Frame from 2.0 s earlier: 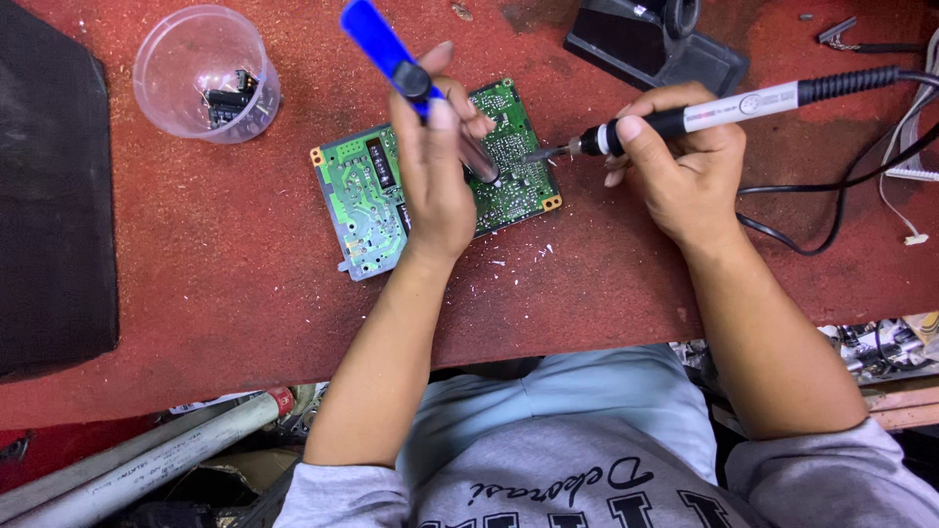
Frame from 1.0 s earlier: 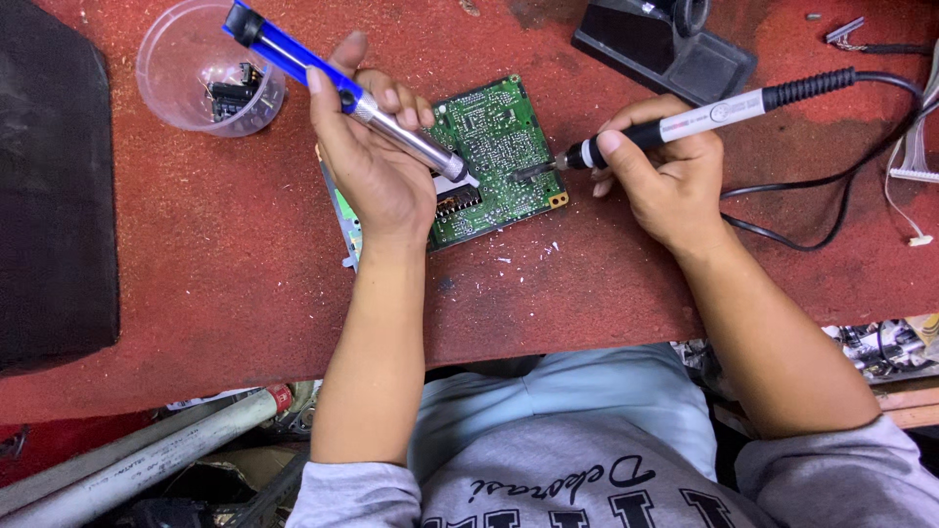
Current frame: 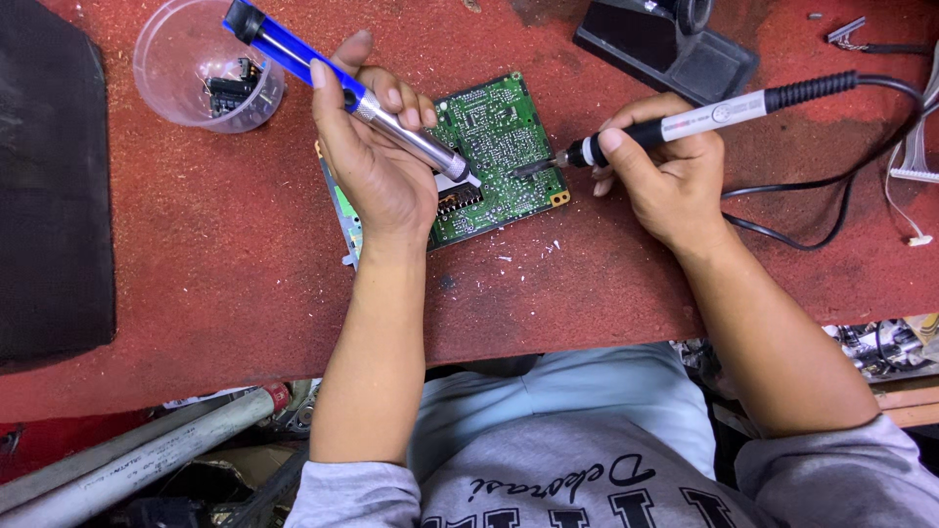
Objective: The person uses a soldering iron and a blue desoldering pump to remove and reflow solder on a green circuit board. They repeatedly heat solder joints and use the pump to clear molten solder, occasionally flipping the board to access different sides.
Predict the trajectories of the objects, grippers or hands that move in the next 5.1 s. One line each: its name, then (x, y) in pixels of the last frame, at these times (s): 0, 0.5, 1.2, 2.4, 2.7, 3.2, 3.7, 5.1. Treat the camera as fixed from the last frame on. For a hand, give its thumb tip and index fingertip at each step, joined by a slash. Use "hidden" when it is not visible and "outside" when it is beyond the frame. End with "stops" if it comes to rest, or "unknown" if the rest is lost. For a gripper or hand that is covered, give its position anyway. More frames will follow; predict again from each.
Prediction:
blue and silver desoldering pump: (367, 107) (369, 106) (370, 107) (374, 106) (375, 106) (357, 143) (371, 144) (381, 107)
left hand: (317, 75)/(366, 39) (320, 76)/(370, 43) (322, 76)/(373, 43) (324, 76)/(374, 43) (326, 76)/(376, 44) (229, 130)/(363, 160) (257, 105)/(363, 72) (313, 86)/(363, 35)

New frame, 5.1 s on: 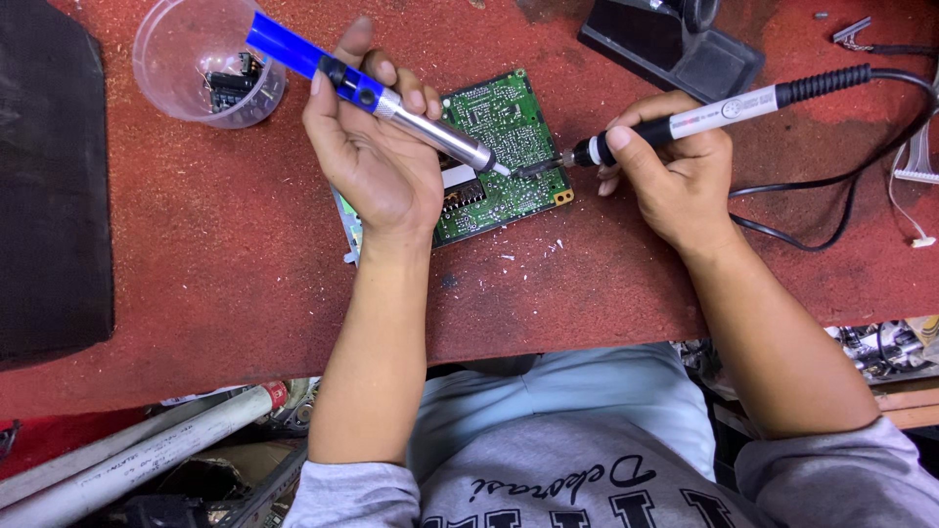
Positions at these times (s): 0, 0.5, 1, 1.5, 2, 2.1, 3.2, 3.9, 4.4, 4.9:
blue and silver desoldering pump: (386, 103) (400, 104) (391, 103) (383, 112) (399, 126) (398, 127) (399, 123) (386, 119) (382, 120) (362, 116)
black and white soldering iron: (671, 128) (671, 127) (673, 126) (637, 201) (603, 225) (602, 225) (597, 223) (615, 220) (609, 174) (715, 109)
left hand: (318, 80)/(368, 29) (335, 79)/(383, 31) (325, 77)/(376, 32) (309, 96)/(357, 41) (319, 110)/(376, 54) (317, 111)/(375, 55) (315, 109)/(376, 54) (311, 99)/(369, 60) (304, 96)/(364, 57) (263, 110)/(335, 50)
right hand: (611, 130)/(621, 127) (614, 128)/(622, 127) (615, 128)/(623, 127) (569, 202)/(603, 157) (544, 204)/(576, 175) (542, 201)/(573, 175) (543, 198)/(570, 174) (549, 201)/(582, 174) (548, 166)/(576, 125) (694, 86)/(648, 68)

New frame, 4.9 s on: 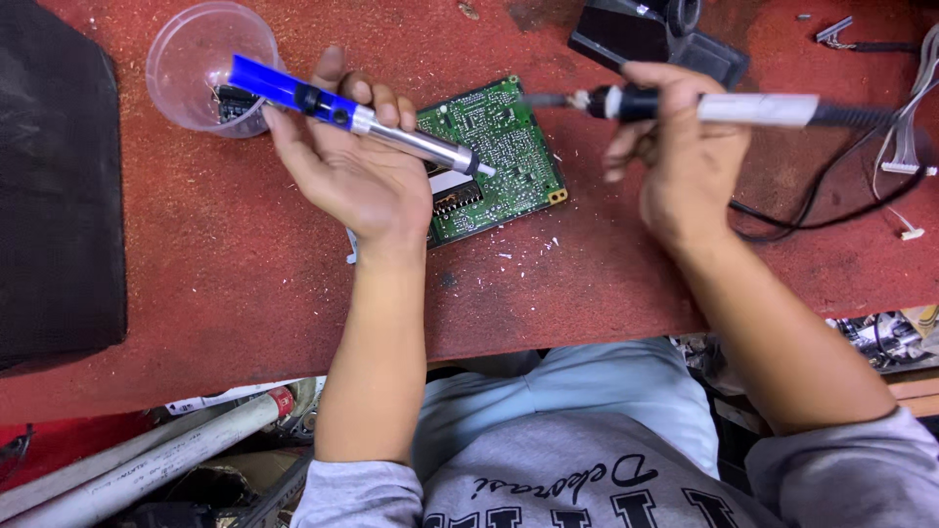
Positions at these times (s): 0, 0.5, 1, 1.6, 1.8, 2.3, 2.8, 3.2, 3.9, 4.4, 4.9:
blue and silver desoldering pump: (364, 120) (406, 126) (404, 129) (398, 132) (399, 132) (405, 130) (406, 129) (406, 130) (406, 132) (405, 152) (405, 230)
black and white soldering iron: (698, 107) (664, 113) (656, 119) stops
left hand: (271, 116)/(338, 59) (322, 121)/(391, 65) (288, 129)/(398, 113) (310, 103)/(385, 111) (313, 103)/(389, 105) (326, 101)/(398, 102) (326, 101)/(400, 100) (327, 104)/(399, 101) (330, 103)/(401, 102) (453, 110)/(434, 132) (467, 243)/(436, 197)
right hand: (676, 86)/(635, 70) (639, 88)/(608, 117) (626, 97)/(604, 123) stops

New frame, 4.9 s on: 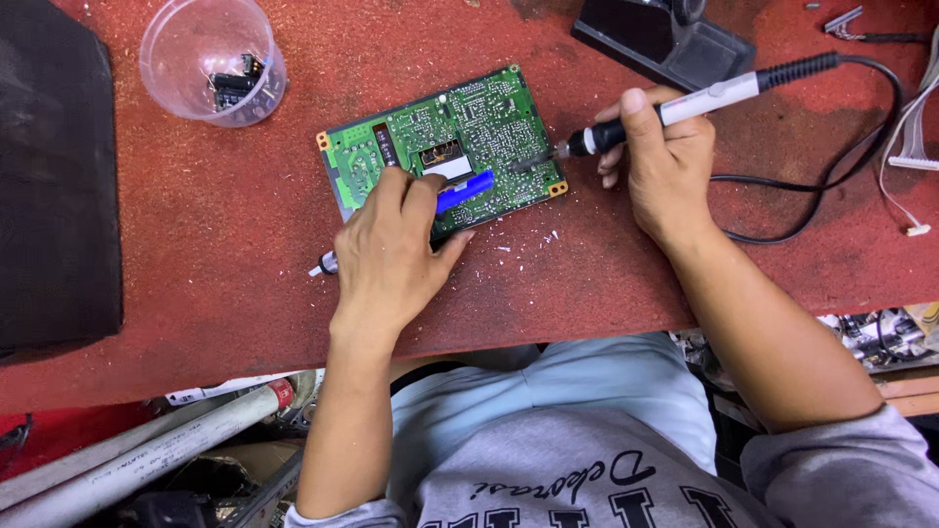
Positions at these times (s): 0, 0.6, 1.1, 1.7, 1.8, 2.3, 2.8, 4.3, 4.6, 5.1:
blue and silver desoldering pump: (402, 223) (330, 160) (375, 194) (396, 180) (398, 179) (384, 189) (385, 195) (427, 272) (438, 277) (435, 263)
black and white soldering iron: (660, 114) (784, 89) (606, 100) (617, 99) (619, 99) (622, 96) (625, 107) (660, 184) (717, 148) (731, 76)
green circuit board: (443, 164) (417, 147) (395, 151) (396, 142) (398, 140) (395, 147) (397, 156) (448, 180) (459, 181) (454, 162)
left hand: (465, 236)/(434, 189) (384, 135)/(376, 130) (484, 160)/(383, 102) (485, 136)/(385, 94) (481, 137)/(388, 95) (467, 146)/(387, 102) (476, 152)/(388, 124) (471, 219)/(456, 210) (487, 232)/(468, 213) (477, 247)/(463, 209)
right hand: (630, 92)/(606, 121) (826, 63)/(744, 62) (527, 101)/(565, 33) (536, 88)/(576, 27) (535, 90)/(579, 28) (537, 93)/(582, 31) (538, 104)/(582, 45) (579, 207)/(620, 125) (675, 131)/(683, 87) (683, 75)/(675, 86)

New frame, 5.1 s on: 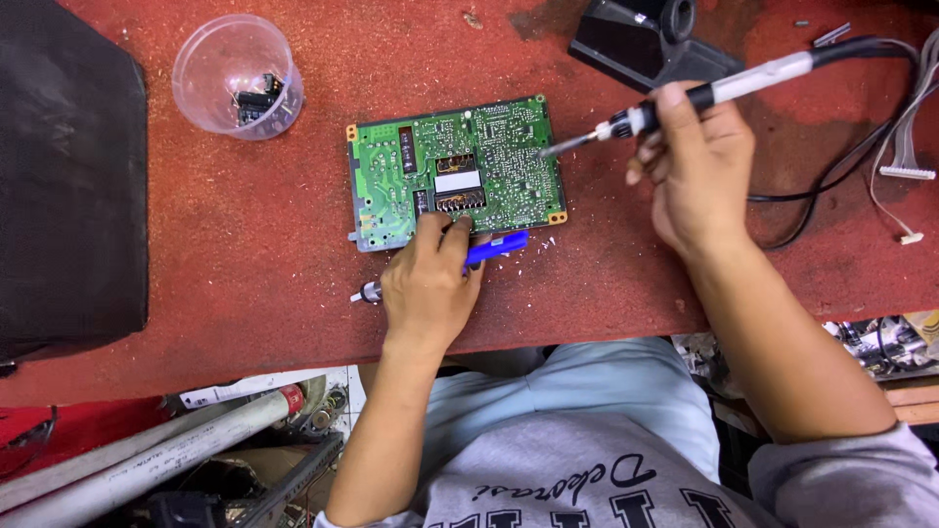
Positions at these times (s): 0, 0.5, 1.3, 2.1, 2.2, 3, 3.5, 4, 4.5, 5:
blue and silver desoldering pump: (437, 268) (313, 126) (326, 109) (322, 121) (323, 124) (376, 119) (400, 121) (424, 126) (464, 135) (419, 125)
black and white soldering iron: (712, 92) (647, 138) (656, 139) (656, 140) (656, 138) (654, 141) (645, 179) (638, 194) (680, 176) (654, 180)
left hand: (478, 254)/(464, 218) (210, 84)/(301, 51) (258, 91)/(305, 59) (244, 101)/(309, 78) (224, 112)/(315, 106) (315, 102)/(377, 78) (355, 109)/(401, 76) (390, 115)/(428, 82) (476, 137)/(493, 101) (409, 113)/(414, 73)
right hand: (667, 92)/(661, 102) (600, 142)/(608, 141) (610, 137)/(620, 138) (611, 139)/(620, 141) (610, 138)/(620, 140) (608, 142)/(618, 143) (595, 179)/(612, 170) (590, 193)/(609, 180) (627, 169)/(648, 159) (604, 179)/(623, 165)

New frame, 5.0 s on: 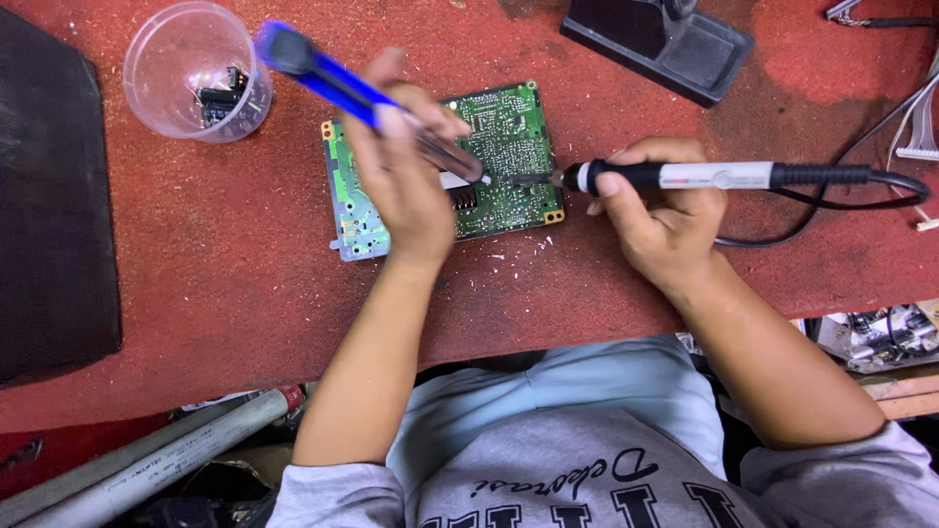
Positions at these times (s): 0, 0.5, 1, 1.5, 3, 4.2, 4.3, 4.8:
blue and silver desoldering pump: (399, 125) (369, 115) (370, 127) (366, 176) (376, 119) (388, 110) (388, 111) (388, 127)
black and white soldering iron: (660, 176) (647, 183) (648, 184) (649, 186) (646, 186) (626, 235) stops
left hand: (386, 113)/(390, 64) (336, 98)/(346, 50) (271, 128)/(372, 93) (259, 110)/(348, 136) (345, 93)/(340, 37) (355, 91)/(330, 35) (354, 90)/(329, 34) (305, 110)/(384, 70)
right hand: (605, 176)/(625, 160) (593, 184)/(609, 168) (593, 185)/(609, 169) (593, 188)/(612, 171) (592, 187)/(609, 170) (567, 229)/(593, 213) stops

